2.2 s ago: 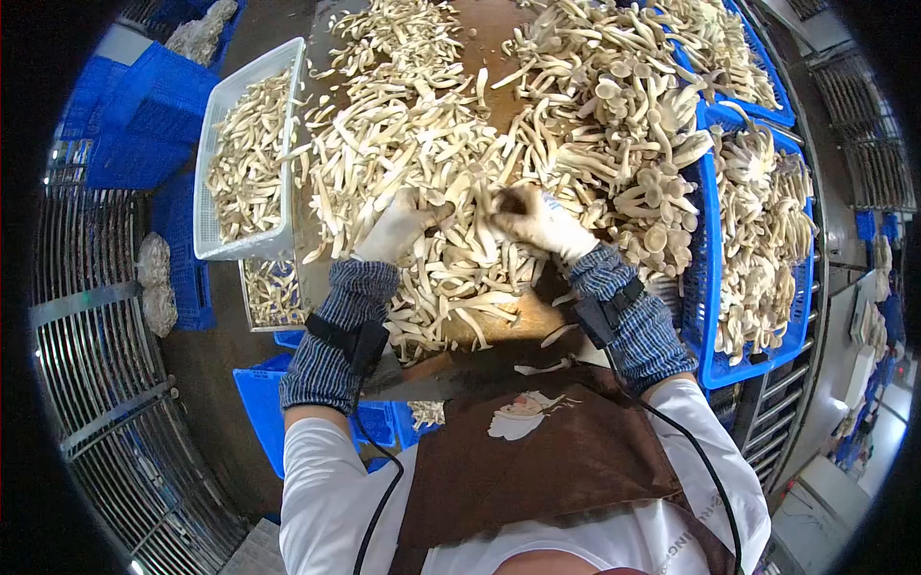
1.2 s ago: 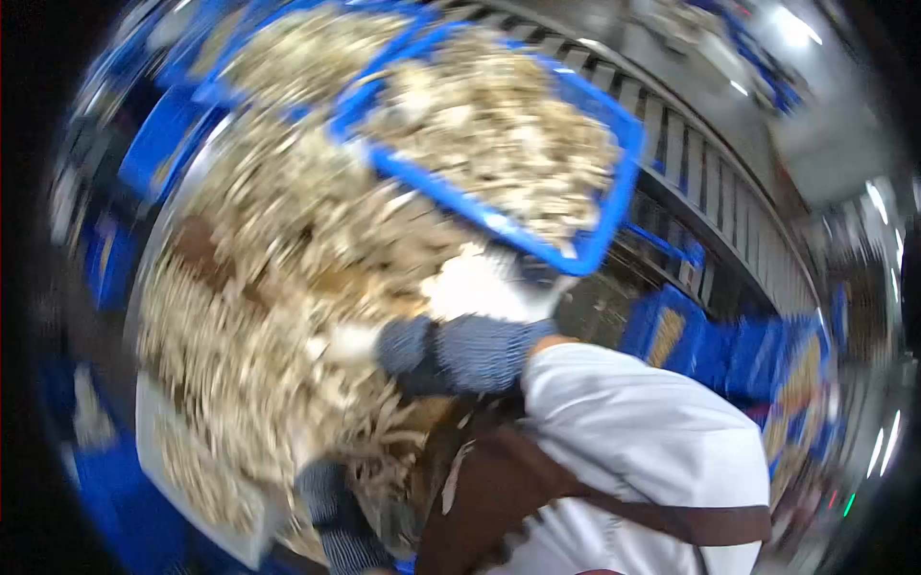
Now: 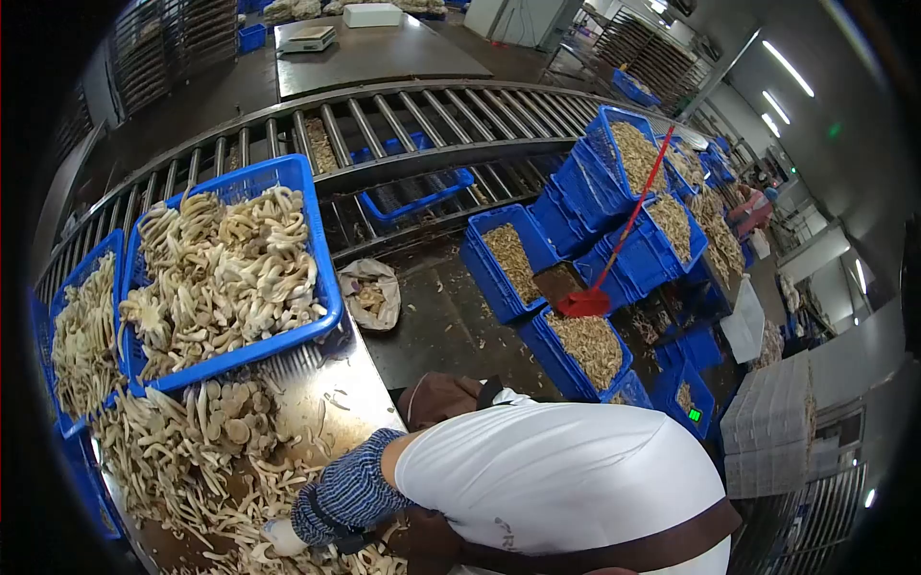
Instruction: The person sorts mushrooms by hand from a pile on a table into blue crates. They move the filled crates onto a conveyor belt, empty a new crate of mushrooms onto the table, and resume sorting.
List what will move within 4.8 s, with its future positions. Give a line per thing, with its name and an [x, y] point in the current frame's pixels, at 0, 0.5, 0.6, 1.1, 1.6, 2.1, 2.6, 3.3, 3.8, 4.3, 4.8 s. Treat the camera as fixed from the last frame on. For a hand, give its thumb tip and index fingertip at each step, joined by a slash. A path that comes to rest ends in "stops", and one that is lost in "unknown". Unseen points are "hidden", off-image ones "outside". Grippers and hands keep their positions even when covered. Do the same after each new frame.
left hand: [303, 517]/[289, 516] [320, 570]/[294, 557] [309, 551]/[289, 545] [279, 574]/outside outside outside outside [216, 480]/[207, 483] [230, 507]/[230, 505] outside [547, 528]/[551, 530]
right hand: [275, 549]/[278, 546] [259, 511]/[258, 504] [264, 532]/[260, 519] [272, 528]/[271, 522] [267, 546]/[252, 524] [280, 573]/[275, 574] [250, 548]/[243, 533] [252, 499]/[242, 488] [242, 482]/[229, 454] [197, 489]/[203, 475] [252, 535]/[243, 502]

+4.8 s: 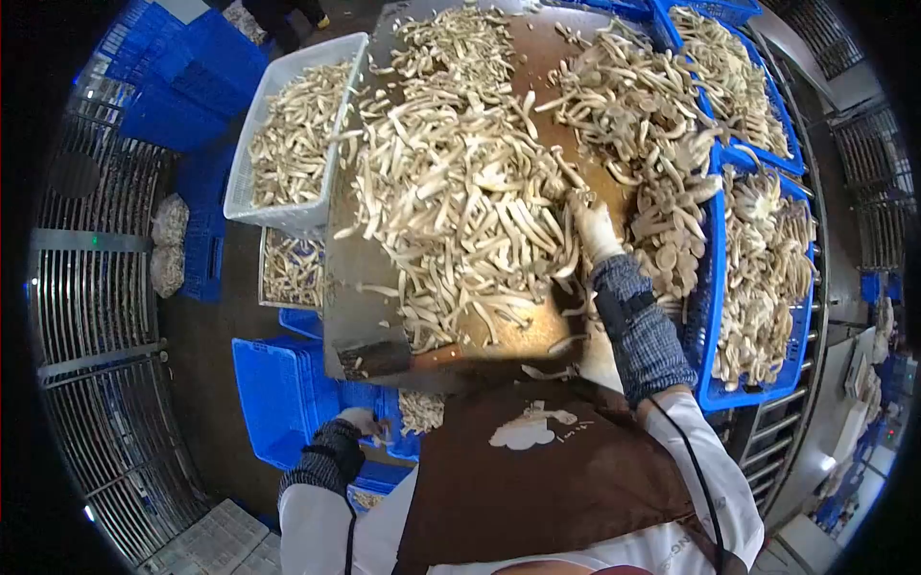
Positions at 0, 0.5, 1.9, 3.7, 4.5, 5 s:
left hand: [381, 433]/[373, 431] [379, 428]/[369, 423] [472, 347]/[477, 336] [540, 234]/[545, 230] [615, 243]/[609, 215] [624, 220]/[600, 207]
right hand: [568, 193]/[590, 201] [596, 211]/[593, 211] [571, 218]/[576, 206] [609, 234]/[613, 233] [598, 284]/[592, 279] [604, 296]/[608, 277]

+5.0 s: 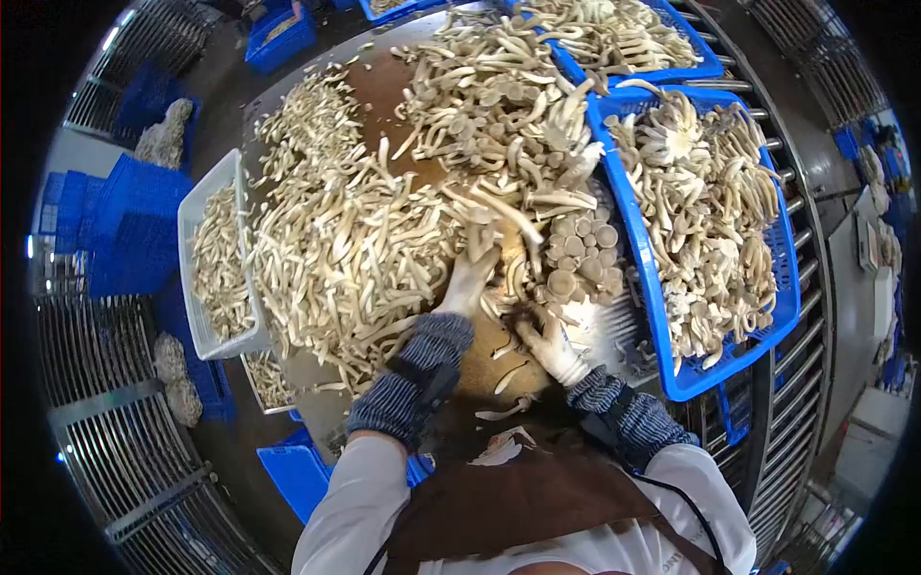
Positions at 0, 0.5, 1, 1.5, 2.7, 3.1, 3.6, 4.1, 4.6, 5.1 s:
small mushroom cluster: hidden hidden hidden hidden [527, 202] [426, 288] [416, 343] [405, 360] [423, 370] hidden
left hand: [499, 250]/[481, 238] [442, 350]/[430, 321] [427, 320]/[432, 309] [404, 309]/[413, 304] [402, 341]/[399, 323] [403, 316]/[397, 288] [400, 329]/[398, 315] [381, 344]/[398, 333] [370, 329]/[377, 323] [382, 374]/[359, 354]
right hand: [517, 330]/[518, 306] [436, 334]/[432, 319] [462, 283]/[472, 252] [504, 240]/[506, 209] [515, 226]/[514, 198] [437, 298]/[422, 274] [406, 326]/[416, 292] [389, 342]/[403, 323] [428, 352]/[433, 318] [413, 364]/[408, 351]

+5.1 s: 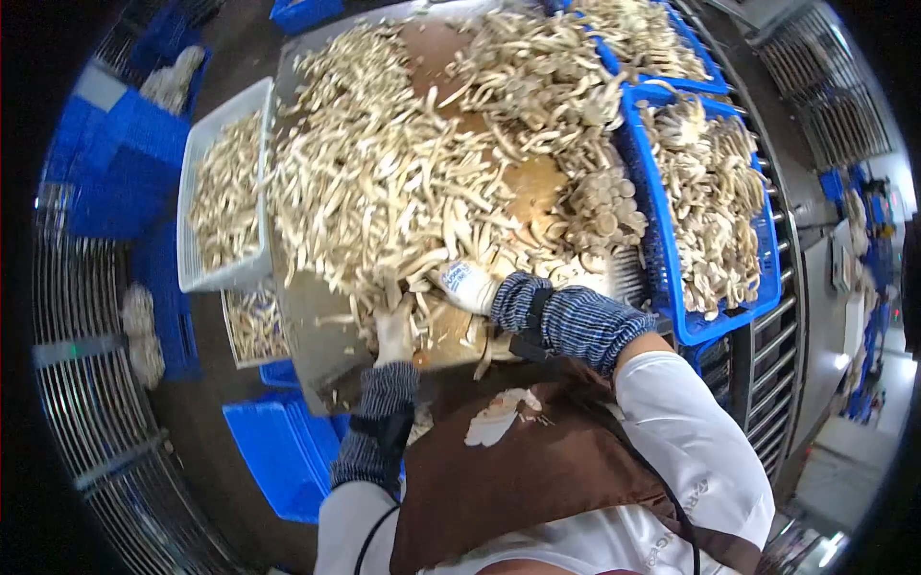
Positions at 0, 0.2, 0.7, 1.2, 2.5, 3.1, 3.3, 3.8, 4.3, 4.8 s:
large brown-capped mushroom cluster: [604, 211] [604, 211] [592, 212] [577, 238] [589, 248] stops
pale long-stemmed mushroom cluster: hidden hidden hidden [547, 185] [437, 249] [420, 242] [419, 247] [431, 263] [444, 273] [448, 290]
left hand: [414, 291]/[385, 275] [424, 275]/[414, 266] [493, 344]/[495, 321] [507, 233]/[476, 198] [453, 275]/[434, 254] [417, 262]/[424, 252] [422, 261]/[426, 254] [410, 255]/[415, 239] [407, 256]/[406, 244] [447, 275]/[431, 251]
right hand: [442, 291]/[437, 278] [434, 284]/[432, 253] [591, 160]/[617, 149] [556, 201]/[565, 163] [457, 252]/[469, 234] [451, 263]/[450, 261] [451, 248]/[449, 247] [444, 258]/[459, 244] [449, 247]/[458, 232] [451, 266]/[447, 239]

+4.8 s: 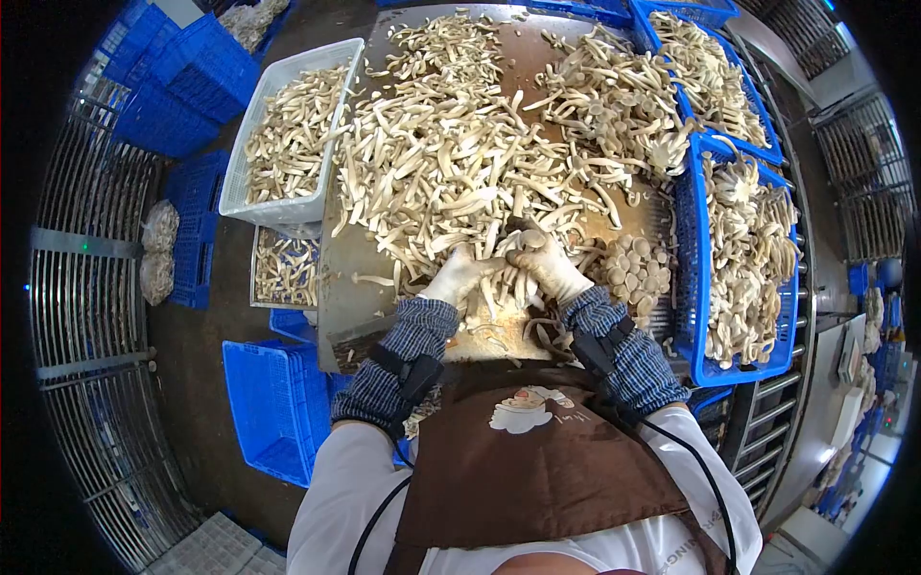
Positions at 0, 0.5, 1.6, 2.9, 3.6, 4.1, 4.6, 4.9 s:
large brown-capped mushroom cluster: [635, 270] [635, 270] [635, 270] [628, 194] [643, 200] stops
left hand: [506, 261]/[493, 236] [489, 245]/[486, 224] [488, 224]/[470, 204] [620, 206]/[611, 199] [576, 250]/[575, 246] [529, 254]/[532, 253] [544, 273]/[541, 267] [537, 282]/[524, 275]
right hand: [511, 254]/[512, 228] [525, 240]/[531, 232] [532, 261]/[559, 215] [642, 220]/[655, 209] [577, 273]/[597, 251] [548, 253]/[563, 248] [540, 249]/[544, 229] [605, 244]/[623, 224]

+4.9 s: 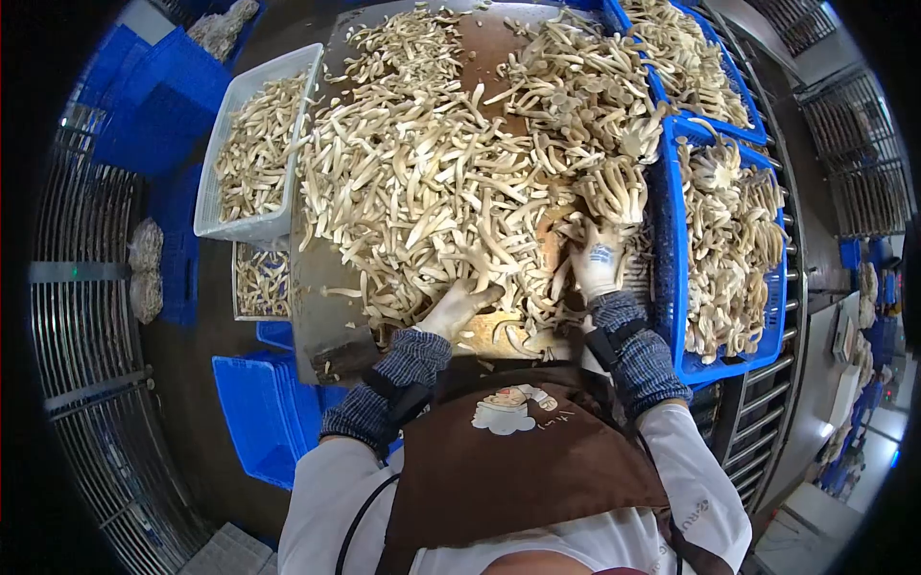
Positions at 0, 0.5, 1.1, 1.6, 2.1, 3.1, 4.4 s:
large brown-capped mushroom cluster: [614, 190] [614, 190] [614, 190] [610, 178] [618, 189] [606, 224] [606, 224]
left hand: [499, 288]/[488, 279] [474, 260]/[466, 253] [485, 269]/[484, 250] [442, 302]/[430, 284] [408, 431]/[413, 414] [463, 247]/[441, 245] [496, 279]/[486, 252]
right hand: [572, 242]/[590, 220] [498, 295]/[503, 253] [507, 266]/[506, 252] [601, 209]/[611, 170] [631, 204]/[649, 177] [556, 216]/[596, 187] [511, 263]/[518, 240]

